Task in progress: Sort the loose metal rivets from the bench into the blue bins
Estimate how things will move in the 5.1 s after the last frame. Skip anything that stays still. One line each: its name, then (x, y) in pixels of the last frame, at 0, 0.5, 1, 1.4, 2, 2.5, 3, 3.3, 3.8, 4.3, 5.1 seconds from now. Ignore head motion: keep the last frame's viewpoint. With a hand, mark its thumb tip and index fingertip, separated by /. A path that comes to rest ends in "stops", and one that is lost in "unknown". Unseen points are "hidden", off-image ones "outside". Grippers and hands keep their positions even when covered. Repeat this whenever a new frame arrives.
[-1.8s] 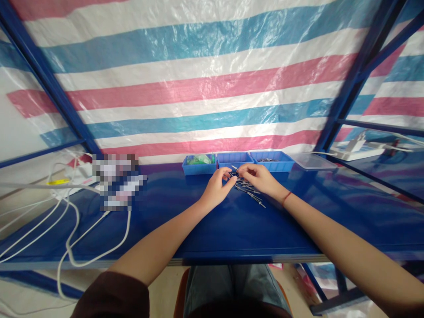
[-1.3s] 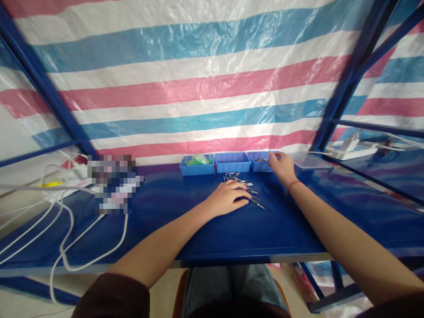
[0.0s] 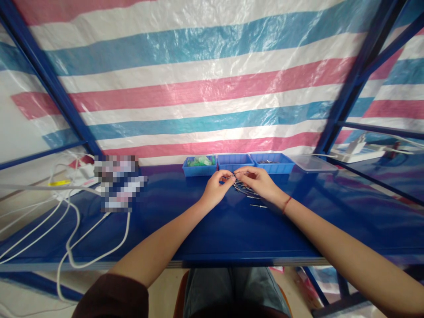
metal rivet: (233, 174) (249, 159) (267, 159) hidden hidden hidden hidden hidden hidden hidden hidden
metal rivet: hidden hidden hidden hidden (234, 176) (235, 174) (271, 151) hidden hidden hidden hidden
left hand: (234, 179)/(233, 178) (244, 189)/(246, 181) (252, 207)/(253, 209) (258, 208)/(257, 209) (234, 179)/(233, 174) (233, 176)/(234, 177) (231, 184)/(233, 177) (232, 187)/(235, 186) (229, 182)/(235, 178) (236, 177)/(234, 173) (231, 173)/(232, 173)
right hand: (236, 176)/(234, 175) (251, 161)/(252, 169) (268, 156)/(265, 164) (249, 164)/(249, 169) (235, 180)/(235, 186) (237, 176)/(238, 174) (267, 154)/(266, 155) (265, 160)/(265, 156) (236, 183)/(233, 181) (233, 181)/(235, 186) (238, 173)/(239, 175)

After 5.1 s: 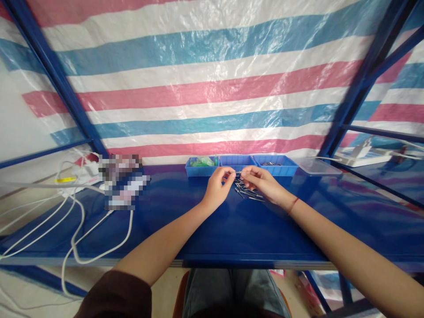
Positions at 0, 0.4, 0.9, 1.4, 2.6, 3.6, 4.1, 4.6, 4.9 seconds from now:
metal rivet: hidden hidden hidden hidden (235, 178) (238, 174) (265, 154) hidden hidden
left hand: (234, 174)/(235, 174) (238, 180)/(240, 178) (246, 194)/(239, 177) (248, 196)/(242, 180) (237, 181)/(237, 179) (240, 178)/(239, 177) (244, 182)/(244, 174) (240, 183)/(240, 186) (236, 181)/(238, 184)
right hand: (241, 174)/(242, 176) (245, 168)/(249, 176) (264, 166)/(263, 166) (247, 181)/(238, 178) (238, 179)/(236, 180) (241, 175)/(240, 176) (266, 156)/(264, 160) (272, 159)/(271, 159) (256, 166)/(253, 167)

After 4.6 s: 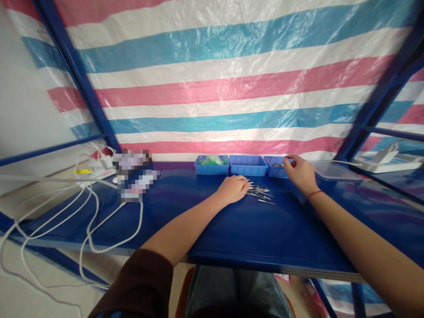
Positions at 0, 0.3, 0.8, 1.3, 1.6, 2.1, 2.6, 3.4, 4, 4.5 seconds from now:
left hand: (250, 183)/(250, 186) (245, 181)/(248, 184) (249, 178)/(250, 176) (248, 173)/(247, 173) (247, 172)/(248, 172) (244, 173)/(247, 174) (249, 185)/(248, 180) (249, 186)/(251, 187) (248, 176)/(248, 177) (248, 174)/(248, 175)
right hand: (285, 160)/(283, 160) (267, 167)/(264, 167) (253, 177)/(248, 175) (250, 176)/(249, 180) (250, 175)/(249, 181) (253, 176)/(252, 177) (289, 156)/(289, 159) (251, 181)/(249, 185) (249, 176)/(248, 179) (249, 176)/(250, 182)

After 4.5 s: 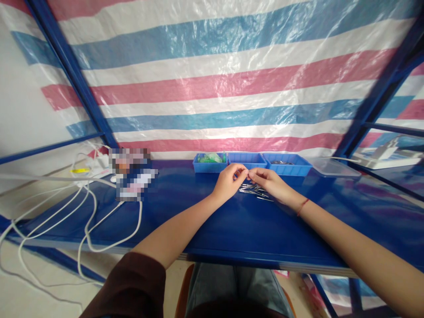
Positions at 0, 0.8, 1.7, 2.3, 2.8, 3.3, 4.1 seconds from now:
metal rivet: (248, 172) (262, 156) hidden hidden hidden hidden hidden
metal rivet: hidden hidden (246, 174) (248, 173) (250, 170) (283, 150) hidden
left hand: (247, 172)/(247, 173) (247, 177)/(247, 175) (247, 175)/(246, 176) (247, 171)/(247, 171) (246, 173)/(247, 172) (251, 183)/(252, 175) (251, 178)/(251, 178)
right hand: (248, 173)/(249, 180) (261, 160)/(262, 160) (246, 182)/(243, 178) (246, 177)/(246, 181) (252, 169)/(252, 168) (280, 151)/(282, 152) (253, 179)/(248, 175)

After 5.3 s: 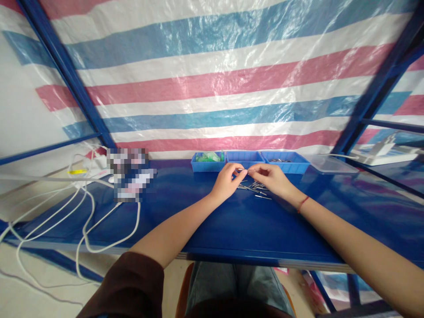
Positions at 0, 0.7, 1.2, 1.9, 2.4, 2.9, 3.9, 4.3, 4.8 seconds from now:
metal rivet: (246, 170) (279, 158) hidden hidden hidden hidden hidden hidden hidden
metal rivet: hidden hidden (247, 178) (248, 174) (245, 171) (290, 155) hidden hidden hidden
left hand: (246, 172)/(244, 171) (248, 187)/(246, 188) (244, 177)/(243, 180) (249, 178)/(251, 179) (246, 174)/(244, 173) (252, 192)/(251, 189) (247, 178)/(248, 180) (246, 173)/(243, 173) (248, 176)/(249, 175)
right hand: (247, 173)/(248, 175) (280, 156)/(279, 159) (252, 179)/(247, 178) (247, 174)/(249, 175) (248, 173)/(246, 174) (289, 153)/(291, 159) (254, 176)/(250, 175) (247, 175)/(247, 177) (250, 169)/(250, 170)

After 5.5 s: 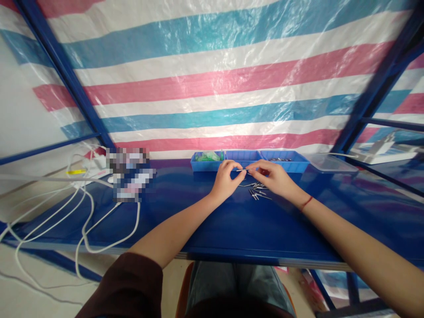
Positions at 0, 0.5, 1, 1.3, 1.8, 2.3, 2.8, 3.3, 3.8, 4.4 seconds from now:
metal rivet: (243, 170) (279, 152) hidden hidden hidden hidden hidden hidden hidden hidden
metal rivet: hidden (248, 186) (248, 185) (244, 177) (246, 173) (246, 172) (245, 168) (271, 157) hidden hidden
metal rivet: hidden hidden hidden hidden hidden hidden hidden (241, 184) (241, 180) (246, 172)
left hand: (244, 172)/(242, 171) (245, 187)/(245, 182) (242, 183)/(245, 182) (239, 177)/(244, 176) (245, 176)/(247, 176) (247, 176)/(249, 176) (245, 173)/(245, 172) (237, 180)/(238, 178) (236, 179)/(237, 182) (245, 176)/(245, 178)
right hand: (250, 171)/(245, 172) (280, 153)/(279, 162) (259, 168)/(257, 170) (249, 181)/(244, 178) (247, 172)/(247, 175) (248, 171)/(247, 173) (248, 171)/(246, 170) (272, 155)/(272, 165) (259, 167)/(256, 170) (249, 171)/(247, 172)

